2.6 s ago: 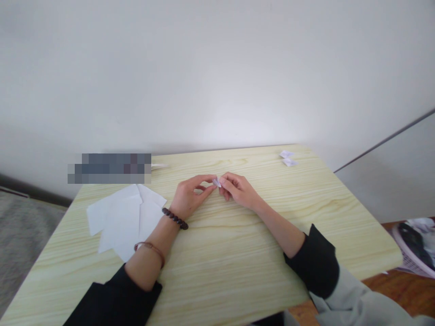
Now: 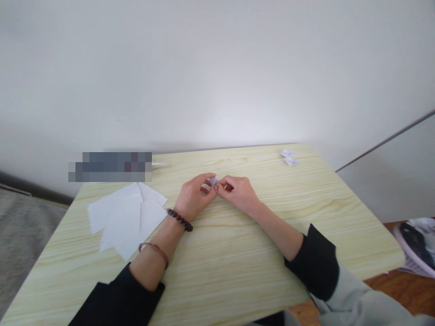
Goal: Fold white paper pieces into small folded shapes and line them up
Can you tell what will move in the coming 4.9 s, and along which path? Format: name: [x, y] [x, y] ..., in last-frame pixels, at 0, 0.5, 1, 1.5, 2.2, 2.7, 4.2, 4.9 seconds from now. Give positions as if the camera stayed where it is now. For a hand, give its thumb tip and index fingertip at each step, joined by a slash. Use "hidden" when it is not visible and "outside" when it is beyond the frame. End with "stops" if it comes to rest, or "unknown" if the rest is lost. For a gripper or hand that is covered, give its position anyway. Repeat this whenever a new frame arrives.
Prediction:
left hand: [214, 187]/[217, 177] [213, 185]/[214, 174] [214, 184]/[211, 177] [213, 184]/[215, 175] [215, 186]/[215, 175] [212, 184]/[215, 175] [217, 176]/[217, 179] [220, 180]/[219, 177]
right hand: [218, 186]/[218, 190] [217, 183]/[217, 181] [218, 182]/[217, 184] [217, 184]/[217, 186] [218, 182]/[218, 181] [218, 184]/[218, 184] [220, 181]/[215, 182] [223, 177]/[221, 179]

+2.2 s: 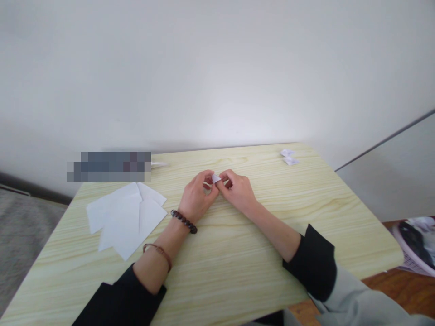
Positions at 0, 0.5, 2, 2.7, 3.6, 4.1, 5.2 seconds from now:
left hand: [214, 186]/[214, 175] [211, 184]/[214, 174] [216, 176]/[216, 178] [219, 180]/[218, 176] [220, 183]/[217, 182] [218, 182]/[217, 181] [207, 172]/[205, 174]
right hand: [217, 181]/[218, 181] [217, 183]/[217, 184] [220, 181]/[214, 182] [222, 177]/[220, 178] [218, 180]/[217, 182] [218, 182]/[218, 184] [225, 172]/[224, 172]

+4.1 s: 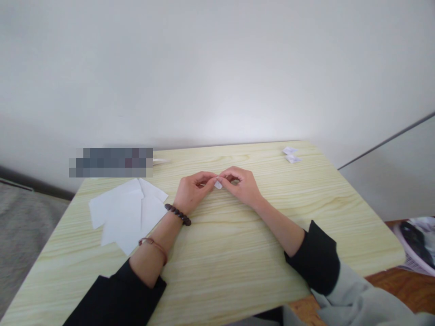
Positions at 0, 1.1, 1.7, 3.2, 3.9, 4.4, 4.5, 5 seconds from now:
small folded white paper piece: [218, 184] [216, 171] [217, 175] [218, 183] [216, 178] [216, 178] [214, 179] [216, 182]
left hand: [219, 179]/[218, 178] [208, 169]/[206, 171] [214, 180]/[217, 176] [216, 184]/[217, 184] [210, 182]/[211, 184] [210, 182]/[211, 183] [209, 182]/[210, 182] [214, 186]/[214, 183]
right hand: [219, 179]/[219, 181] [226, 169]/[225, 170] [222, 174]/[218, 175] [222, 181]/[220, 184] [225, 176]/[225, 178] [227, 178]/[220, 177] [226, 181]/[218, 181] [223, 184]/[216, 183]

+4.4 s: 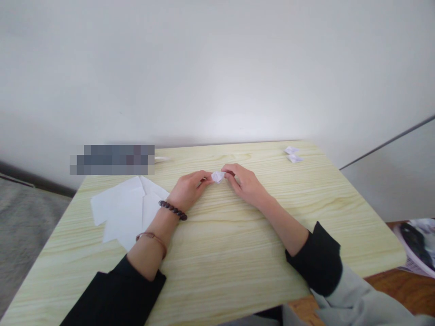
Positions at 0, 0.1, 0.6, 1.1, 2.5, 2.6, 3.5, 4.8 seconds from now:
left hand: [211, 180]/[212, 181] [210, 180]/[211, 181] [215, 185]/[216, 181] [216, 185]/[215, 181] [214, 183]/[213, 186] [214, 182]/[213, 186] [219, 185]/[213, 176] [214, 179]/[216, 176]
right hand: [228, 177]/[221, 175] [228, 180]/[219, 180] [224, 182]/[217, 182] [220, 185]/[215, 183] [219, 184]/[220, 183] [219, 184]/[219, 183] [220, 181]/[218, 176] [222, 177]/[219, 177]

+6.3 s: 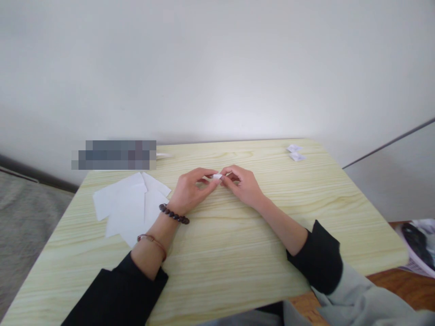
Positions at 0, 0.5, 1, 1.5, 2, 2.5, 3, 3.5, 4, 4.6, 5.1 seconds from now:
small folded white paper piece: [217, 177] [216, 178] [217, 180] [217, 182] [216, 170] [217, 180] [218, 183] stops
left hand: [218, 180]/[219, 175] [219, 182]/[219, 176] [218, 178]/[219, 177] [214, 180]/[215, 178] [209, 169]/[206, 169] [215, 187]/[218, 181] [215, 184]/[217, 182] [213, 182]/[217, 184] [218, 184]/[218, 183] [217, 187]/[216, 181] [215, 183]/[216, 184]

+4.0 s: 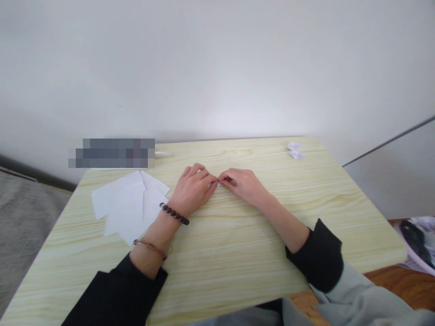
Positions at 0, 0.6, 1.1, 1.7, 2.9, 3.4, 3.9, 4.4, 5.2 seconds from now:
small folded white paper piece: [218, 184] [214, 182] [216, 184] [215, 176] [216, 176] [216, 176] [216, 176] [214, 175] [218, 180]
left hand: [217, 183]/[217, 182] [216, 186]/[215, 180] [214, 181]/[215, 183] [218, 184]/[213, 177] [212, 179]/[215, 178] [216, 181]/[215, 182] [218, 180]/[212, 179] [217, 178]/[211, 175] [219, 180]/[214, 180]
right hand: [221, 181]/[218, 183] [222, 180]/[221, 182] [222, 182]/[219, 184] [223, 175]/[226, 175] [221, 180]/[218, 180] [220, 180]/[219, 184] [219, 180]/[219, 181] [217, 180]/[223, 179] [218, 182]/[223, 177]

